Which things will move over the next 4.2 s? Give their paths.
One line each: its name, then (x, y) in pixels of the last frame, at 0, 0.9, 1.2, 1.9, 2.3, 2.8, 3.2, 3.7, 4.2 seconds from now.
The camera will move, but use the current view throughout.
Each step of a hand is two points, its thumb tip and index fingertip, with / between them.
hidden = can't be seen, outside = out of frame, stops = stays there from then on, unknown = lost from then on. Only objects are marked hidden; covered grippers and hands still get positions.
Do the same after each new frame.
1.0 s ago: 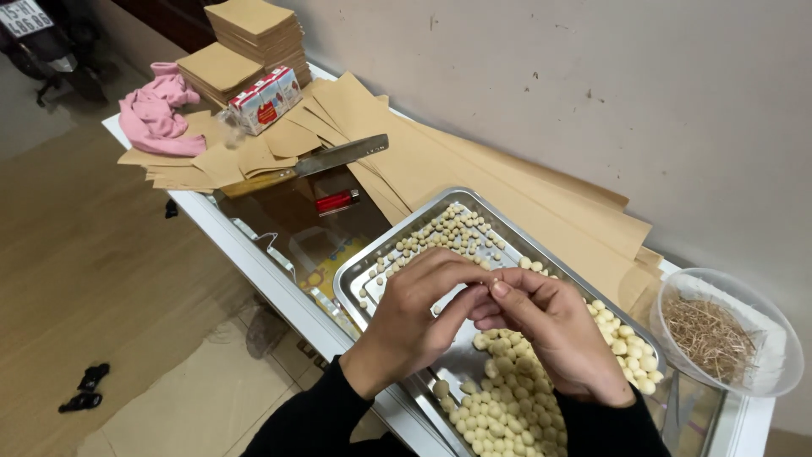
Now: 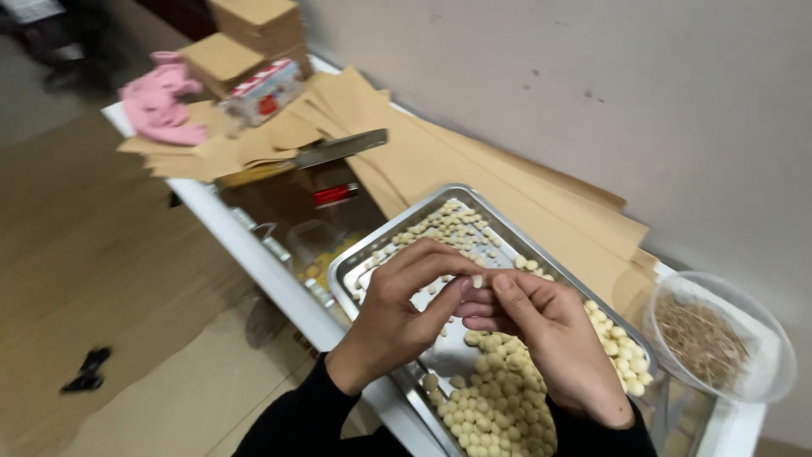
small pale yellow ball: (478, 281) hidden hidden hidden (435, 297) (437, 300) (439, 303) (441, 308) hidden
left hand: (466, 278)/(479, 272) (404, 365)/(397, 357) (408, 344)/(413, 325) (431, 308)/(429, 303) (431, 314)/(431, 303) (436, 316)/(437, 311) (437, 321)/(430, 318) (440, 330)/(435, 317) (440, 324)/(442, 319)
right hand: (496, 279)/(464, 284) (402, 325)/(391, 315) (423, 303)/(409, 296) (447, 290)/(436, 287) (446, 290)/(438, 283) (449, 289)/(437, 287) (449, 294)/(437, 294) (452, 296)/(439, 293) (448, 299)/(434, 307)

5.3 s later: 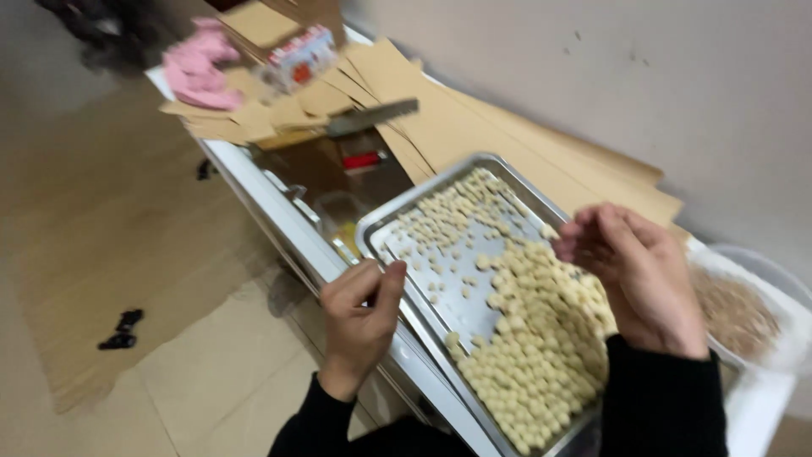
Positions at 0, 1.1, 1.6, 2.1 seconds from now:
left hand: (398, 264)/(374, 308) (472, 261)/(473, 258) (492, 255)/(490, 249) (492, 250)/(492, 244)
right hand: (600, 210)/(575, 221) (579, 213)/(556, 221) (506, 243)/(491, 240) (490, 252)/(475, 248)

